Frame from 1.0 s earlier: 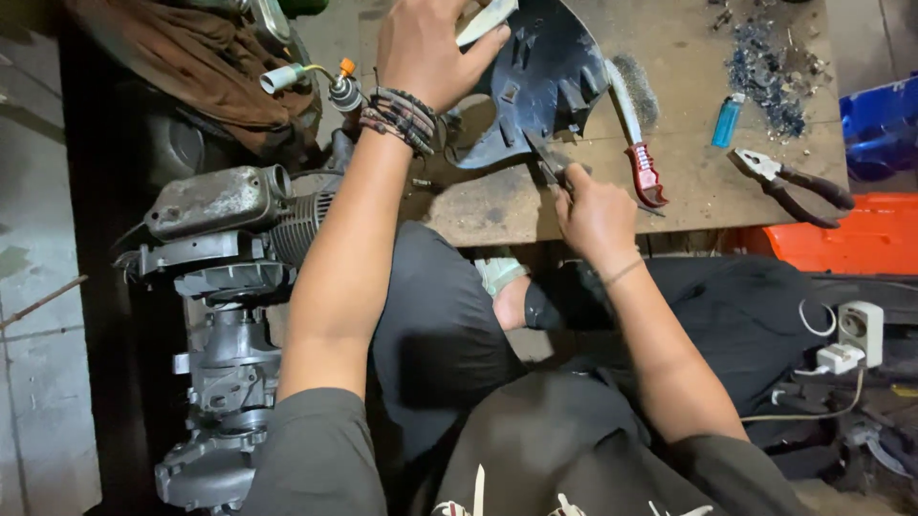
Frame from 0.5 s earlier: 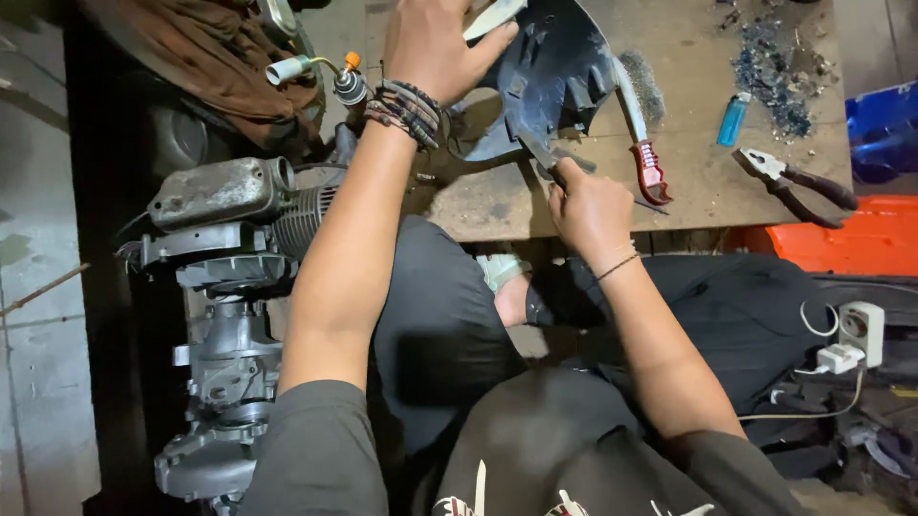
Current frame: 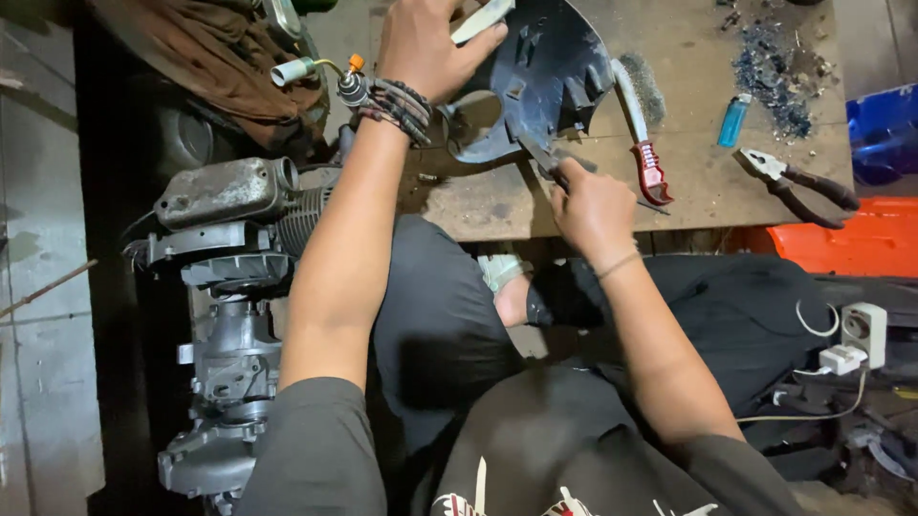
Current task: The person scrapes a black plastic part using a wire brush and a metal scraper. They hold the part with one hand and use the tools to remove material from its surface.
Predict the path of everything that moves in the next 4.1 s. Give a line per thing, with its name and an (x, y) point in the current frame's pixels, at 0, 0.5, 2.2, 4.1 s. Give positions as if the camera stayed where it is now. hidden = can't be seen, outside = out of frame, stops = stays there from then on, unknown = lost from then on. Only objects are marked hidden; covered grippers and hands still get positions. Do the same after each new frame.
metal scraper blade: (544, 159) (546, 161) (538, 180) (530, 165)

